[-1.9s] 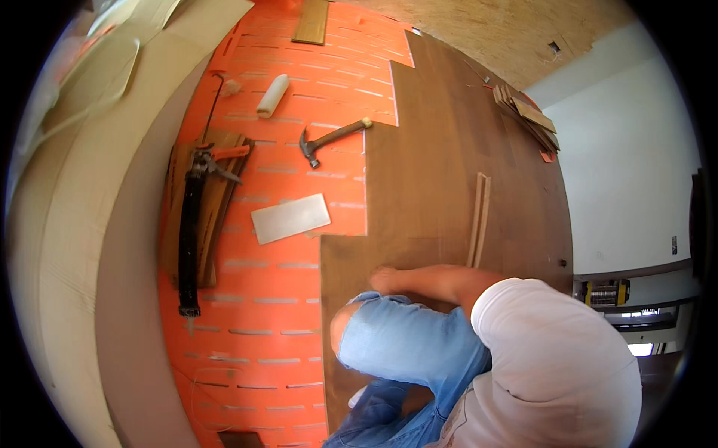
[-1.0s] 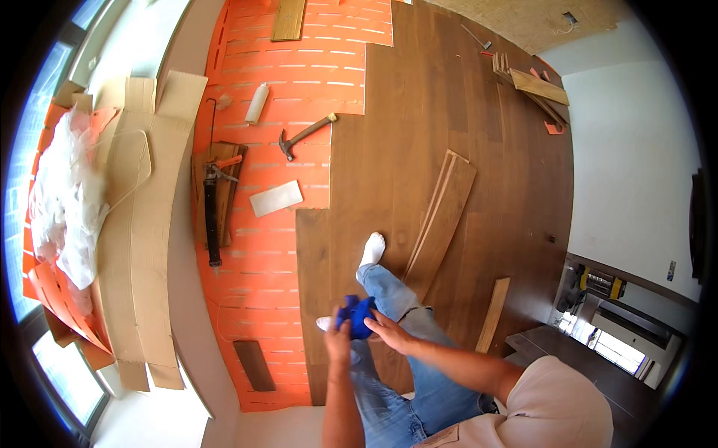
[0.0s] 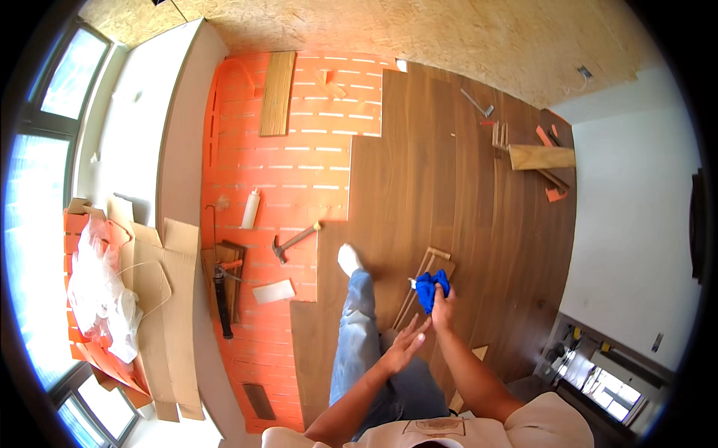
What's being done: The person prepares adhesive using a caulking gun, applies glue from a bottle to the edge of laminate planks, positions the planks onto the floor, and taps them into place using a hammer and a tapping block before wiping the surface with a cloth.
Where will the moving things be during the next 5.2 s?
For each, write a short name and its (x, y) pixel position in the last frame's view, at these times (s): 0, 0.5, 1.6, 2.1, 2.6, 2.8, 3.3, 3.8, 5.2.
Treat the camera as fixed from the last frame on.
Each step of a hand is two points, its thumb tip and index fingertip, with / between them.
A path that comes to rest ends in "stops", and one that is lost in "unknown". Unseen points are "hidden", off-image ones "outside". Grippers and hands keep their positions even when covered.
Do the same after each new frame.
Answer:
blue cloth: (432, 289) (475, 192) (428, 107) stops
large torn piece of orange underlay: hidden hidden (389, 62) (388, 59) (385, 58) (384, 58) (373, 56) (351, 56) (314, 49)
left hand: (421, 337)/(422, 320) (377, 235)/(362, 224) (343, 85)/(342, 78) (395, 80)/(396, 75) (400, 82)/(400, 79) (398, 84)/(397, 80) (395, 78)/(395, 73) (370, 82)/(369, 77) (356, 79)/(350, 73)
right hand: (436, 284)/(436, 280) (475, 194)/(483, 181) (423, 104)/(422, 103) (389, 69)/(392, 69) (391, 70)/(390, 69) (385, 70)/(384, 70) (366, 56)/(369, 59) (333, 49)/(335, 52) (300, 43)/(300, 46)

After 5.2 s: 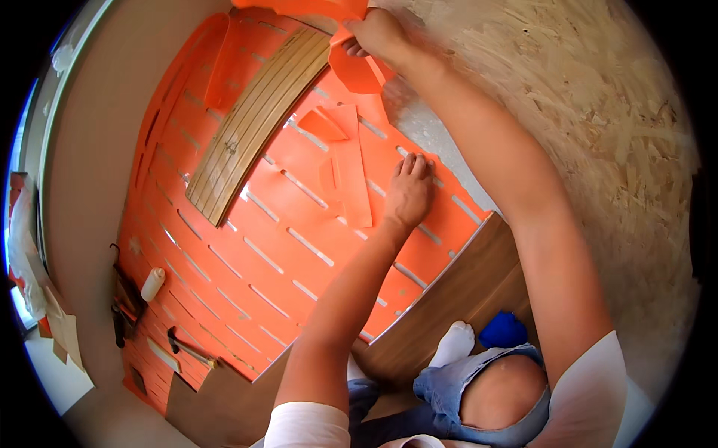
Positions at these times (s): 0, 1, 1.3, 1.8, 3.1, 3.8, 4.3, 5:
large torn piece of orange underlay: (353, 62) (475, 249) (514, 334) (518, 282) (535, 417) (535, 417) (535, 417) hidden
narrow orange underlay scraps: (347, 162) (340, 122) (362, 132) (541, 331) (529, 387) (543, 381) (543, 381) hidden
red pencil: (539, 372) (539, 372) (539, 372) (539, 372) (539, 372) (545, 370) (533, 349) (494, 288)
left hand: (427, 182)/(425, 159) (327, 145)/(326, 123) (337, 149)/(338, 125) (530, 308)/(531, 301) (473, 352)/(489, 344) (470, 314)/(481, 310) (457, 312)/(469, 308) (315, 424)/(330, 411)
right hand: (342, 26)/(344, 36) (492, 287)/(489, 277) (523, 359)/(521, 359) (530, 332)/(521, 325) (511, 382)/(522, 375) (539, 361)/(538, 361) (520, 349)/(533, 345) (479, 278)/(478, 276)

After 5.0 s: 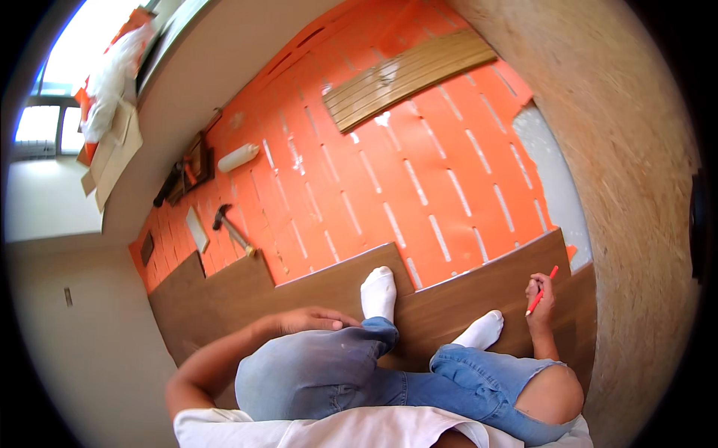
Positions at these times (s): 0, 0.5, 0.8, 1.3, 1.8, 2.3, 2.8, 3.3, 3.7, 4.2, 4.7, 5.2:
red pencil: (542, 291) (446, 278) (421, 268) (376, 249) (341, 201) (226, 172) (196, 158) (179, 184) (169, 234) (170, 219) (199, 177) (173, 165)
black caulking gun: (176, 177) (176, 177) (176, 177) (176, 177) (176, 177) (176, 177) (180, 175) (171, 196) (169, 236) (174, 240) stops
left hand: (341, 326)/(359, 326) (321, 394)/(343, 386) (306, 404)/(322, 393) (306, 370)/(313, 363) (261, 318)/(253, 313) (214, 270)/(208, 272) (221, 271)/(215, 272) (224, 270)/(220, 270) (224, 273)/(220, 272) (217, 275)/(217, 274) stops
right hand: (532, 281)/(531, 279) (438, 277)/(437, 280) (422, 300)/(425, 304) (372, 247)/(381, 248) (359, 192)/(350, 194) (230, 171)/(233, 173) (202, 152)/(195, 145) (187, 184)/(186, 173) (176, 235)/(177, 226) (175, 217)/(173, 212) (206, 175)/(203, 163) (186, 168)/(194, 164)

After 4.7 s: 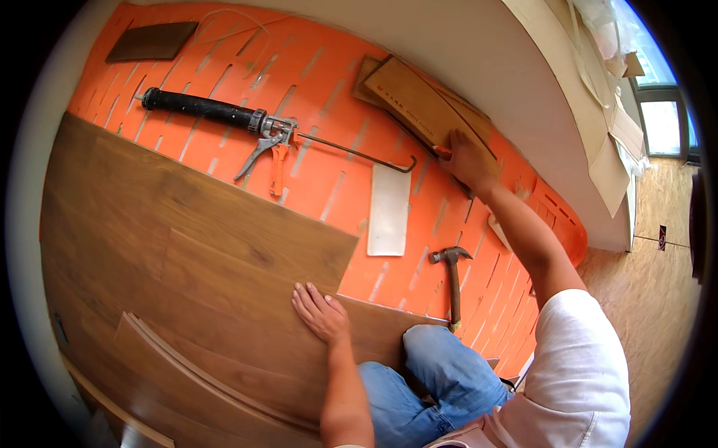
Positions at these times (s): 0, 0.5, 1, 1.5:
red pencil: (444, 150) (559, 234) (551, 309) (538, 357)
short brown laminate plank: (429, 113) (497, 213) (510, 300) (507, 351)
left hand: (325, 296)/(309, 284) (315, 288)/(299, 277) (294, 264)/(278, 255) (518, 353)/(518, 337)
right hand: (443, 155)/(451, 137) (544, 239)/(540, 239) (541, 317)/(534, 312) (533, 362)/(530, 360)

